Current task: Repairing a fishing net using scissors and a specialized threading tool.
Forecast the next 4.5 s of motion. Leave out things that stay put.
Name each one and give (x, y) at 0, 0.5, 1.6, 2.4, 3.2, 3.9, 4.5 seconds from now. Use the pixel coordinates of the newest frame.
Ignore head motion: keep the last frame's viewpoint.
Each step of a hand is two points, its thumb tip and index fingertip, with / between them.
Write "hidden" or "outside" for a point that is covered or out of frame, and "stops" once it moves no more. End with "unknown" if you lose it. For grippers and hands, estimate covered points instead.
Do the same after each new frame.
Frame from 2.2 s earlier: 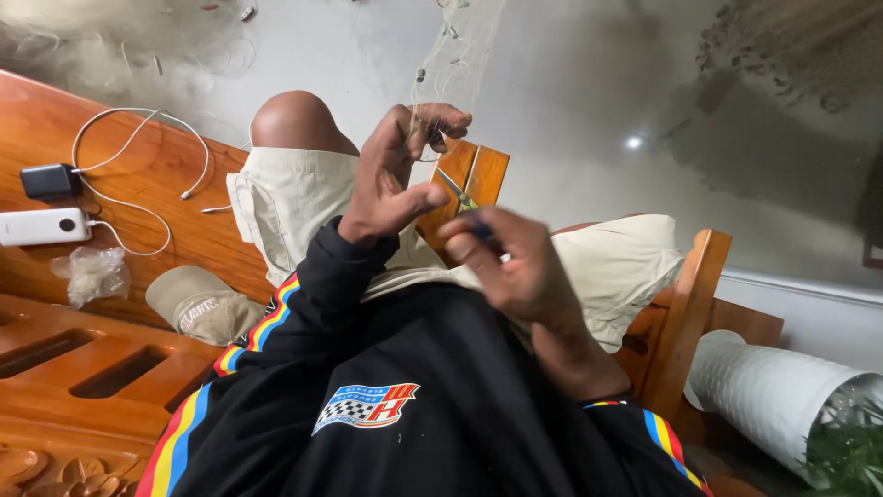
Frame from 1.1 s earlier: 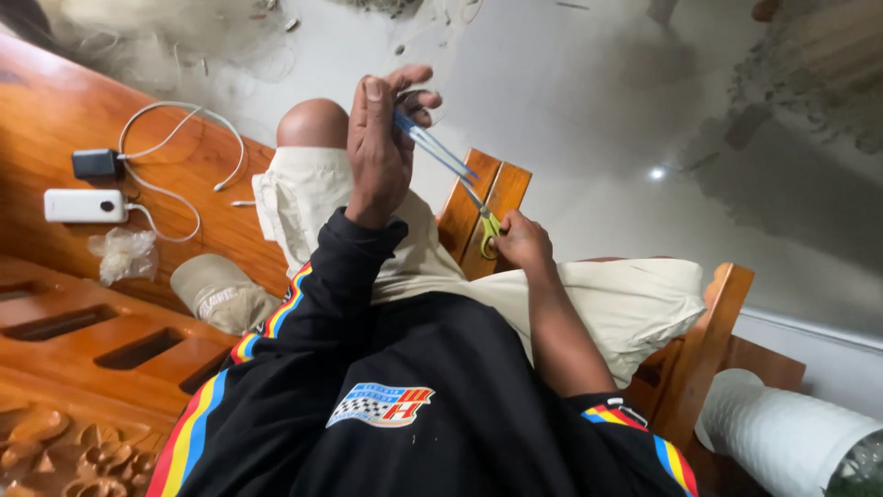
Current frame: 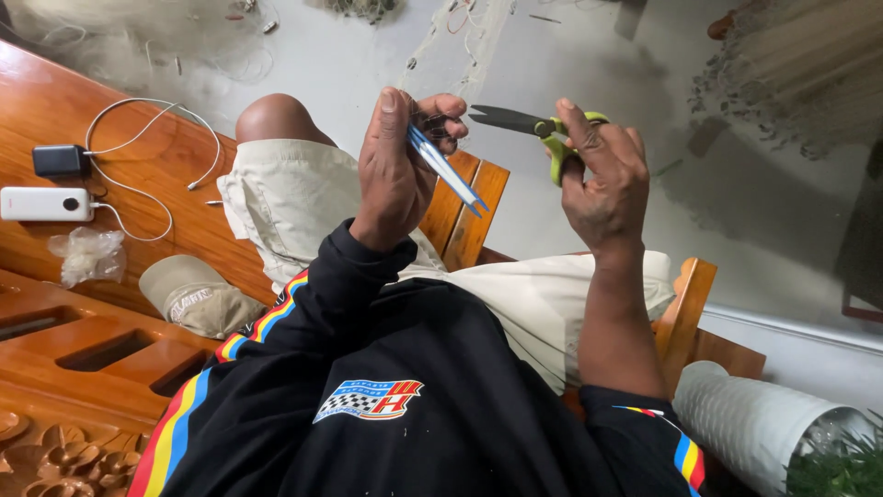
green-handled scissors: (546, 128) (541, 126) (471, 201) (471, 201) (471, 201) (471, 201) (463, 189)
blue netting needle: (444, 168) (457, 174) (475, 146) (559, 106) (570, 158) (495, 189) (465, 216)
weighted fishing net: (453, 62) (459, 67) (466, 57) (486, 83) (499, 120) (443, 114) (431, 107)
left hand: (390, 95)/(416, 123) (399, 103)/(422, 126) (424, 92)/(450, 97) (454, 108)/(473, 120) (468, 157)/(473, 157) (438, 174)/(425, 164) (426, 158)/(416, 154)
right hand: (558, 141)/(566, 103) (566, 139)/(563, 100) (544, 146)/(537, 153) (530, 104)/(528, 104) (544, 156)/(542, 155) (489, 197)/(488, 206) (472, 229)/(477, 224)

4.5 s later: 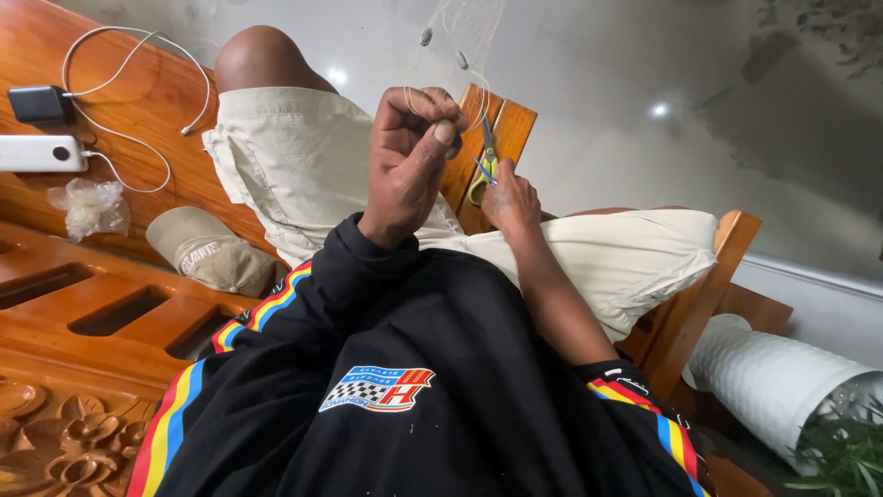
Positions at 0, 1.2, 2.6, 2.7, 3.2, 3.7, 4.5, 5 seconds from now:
green-handled scissors: (488, 155) (545, 158) (535, 161) (538, 160) (548, 158) (548, 156) (501, 153) (490, 179)
blue netting needle: (487, 171) (572, 177) (558, 181) (562, 181) (570, 180) (567, 177) (510, 163) (492, 171)
weighted fishing net: (453, 58) (466, 56) (469, 61) (470, 61) (471, 62) (476, 64) (466, 32) outside
left hand: (446, 126)/(433, 120) (462, 126)/(454, 106) (465, 128)/(459, 112) (468, 130)/(459, 114) (468, 132)/(457, 118) (475, 136)/(466, 124) (465, 95)/(443, 74) (435, 40)/(434, 46)
right hand: (494, 187)/(500, 181) (554, 183)/(576, 138) (543, 187)/(553, 144) (537, 187)/(560, 141) (551, 183)/(572, 138) (557, 177)/(571, 136) (508, 177)/(514, 156) (500, 198)/(505, 182)

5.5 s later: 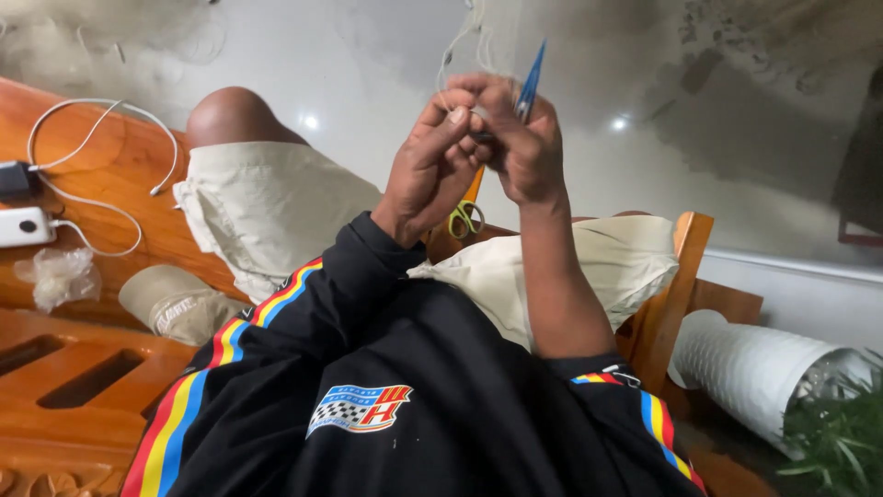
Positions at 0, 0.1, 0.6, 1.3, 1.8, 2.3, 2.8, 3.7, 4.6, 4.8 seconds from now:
blue netting needle: (528, 88) (560, 97) (565, 123) (531, 97) (635, 78) (622, 79) (635, 82) (604, 88) (572, 89) (572, 90)
weighted fishing net: (472, 50) (502, 58) (499, 71) (468, 87) (469, 85) (485, 79) (471, 84) (468, 90) (480, 93) (477, 91)
left hand: (461, 113)/(465, 106) (457, 112)/(459, 104) (483, 126)/(459, 129) (466, 158)/(445, 161) (477, 157)/(453, 147) (518, 156)/(474, 140) (490, 146)/(458, 133) (482, 144)/(447, 147) (500, 155)/(465, 160) (501, 166)/(468, 151)
right hand: (491, 96)/(458, 85) (504, 89)/(492, 87) (514, 105)/(507, 101) (523, 109)/(494, 139) (689, 54)/(610, 68) (670, 58)/(595, 74) (683, 62)/(608, 80) (648, 66)/(579, 91) (607, 73)/(547, 99) (607, 74)/(546, 98)

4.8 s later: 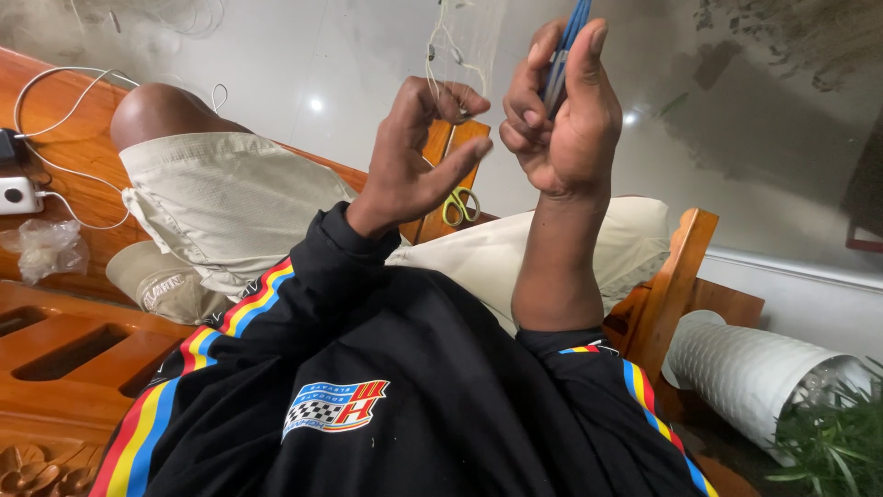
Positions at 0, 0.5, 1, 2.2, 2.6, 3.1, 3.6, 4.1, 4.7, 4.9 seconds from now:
blue netting needle: (564, 52) (559, 57) (557, 58) (739, 45) (772, 54) (757, 70) (509, 126) (491, 108) (494, 128) (494, 128)
weighted fishing net: (461, 52) (440, 42) (456, 49) (428, 58) (419, 57) (407, 53) (407, 49) (393, 51) (406, 64) (403, 69)
left hand: (486, 139)/(450, 122) (483, 147)/(432, 110) (486, 134)/(440, 121) (454, 141)/(407, 109) (444, 141)/(398, 106) (434, 139)/(384, 102) (435, 140)/(384, 109) (399, 103)/(372, 104) (412, 113)/(391, 124) (408, 115)/(382, 124)
right hand: (604, 33)/(537, 63) (595, 35)/(531, 67) (591, 31)/(532, 66) (758, 61)/(700, 29) (790, 64)/(740, 32) (769, 62)/(733, 44) (464, 143)/(467, 109) (445, 108)/(446, 116) (448, 122)/(447, 124) (449, 123)/(447, 125)

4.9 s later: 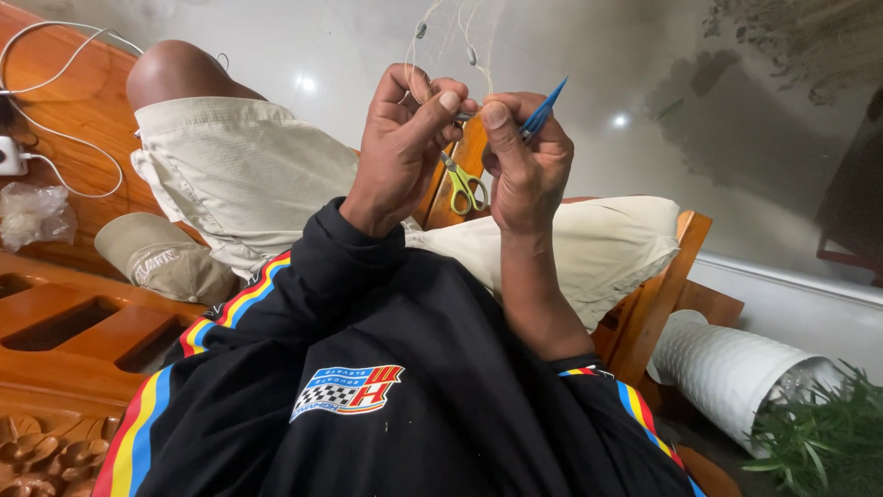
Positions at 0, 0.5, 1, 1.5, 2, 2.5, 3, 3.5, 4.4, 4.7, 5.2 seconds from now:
blue netting needle: (538, 116) (534, 134) (537, 140) (535, 137) (500, 123) (508, 96) (483, 73) (493, 254) (496, 117) (497, 112) (503, 108)
weighted fishing net: (453, 50) (456, 58) (459, 60) (457, 53) (465, 44) (489, 36) (471, 16) (457, 20) (466, 30) (467, 31) (472, 37)
left hand: (452, 97)/(423, 105) (461, 129)/(431, 130) (465, 129)/(433, 131) (460, 116)/(428, 115) (473, 110)/(439, 112) (497, 101)/(464, 103) (492, 75)/(456, 85) (467, 77)/(431, 81) (474, 93)/(434, 95) (475, 95)/(435, 97) (480, 103)/(439, 105)
right hand: (494, 108)/(489, 111) (488, 125)/(482, 132) (491, 126)/(482, 134) (497, 156)/(486, 115) (515, 124)/(506, 133) (542, 108)/(538, 77) (483, 75)/(490, 49) (487, 256)/(480, 232) (505, 127)/(498, 107) (509, 126)/(499, 103) (514, 120)/(519, 102)

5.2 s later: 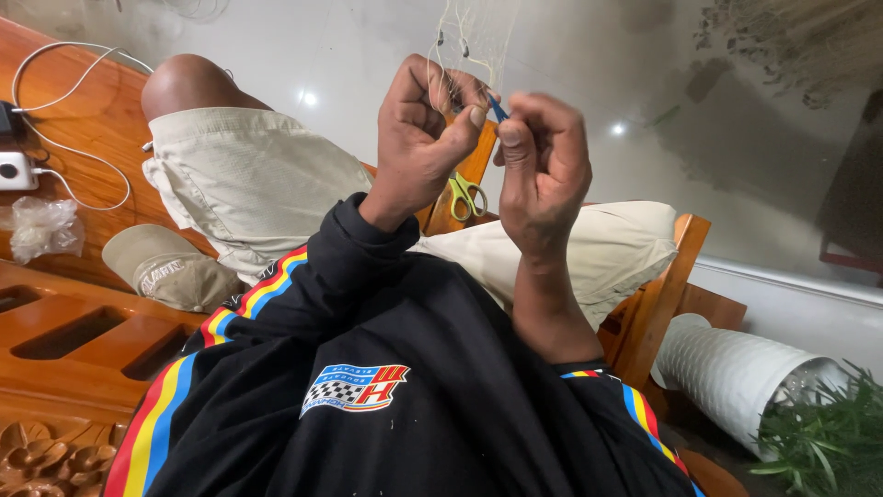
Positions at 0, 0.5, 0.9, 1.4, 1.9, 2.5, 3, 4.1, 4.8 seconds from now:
blue netting needle: (499, 113) (606, 214) (511, 156) (478, 155) (514, 177) (491, 141) (468, 106) (662, 43) (512, 188)
weighted fishing net: (469, 47) (456, 49) (449, 48) (458, 53) (431, 35) (431, 48) (428, 48) (431, 33) (438, 48)
left hand: (477, 109)/(438, 111) (465, 106)/(434, 111) (457, 103)/(427, 108) (463, 113)/(429, 110) (434, 93)/(415, 91) (423, 95)/(409, 107) (414, 97)/(396, 109) (418, 79)/(414, 89) (439, 87)/(410, 103)
right hand: (510, 124)/(515, 107) (620, 232)/(618, 212) (490, 153)/(470, 161) (461, 149)/(465, 177) (490, 169)/(483, 193) (489, 150)/(461, 132) (472, 95)/(472, 92) (643, 59)/(661, 34) (485, 189)/(482, 179)

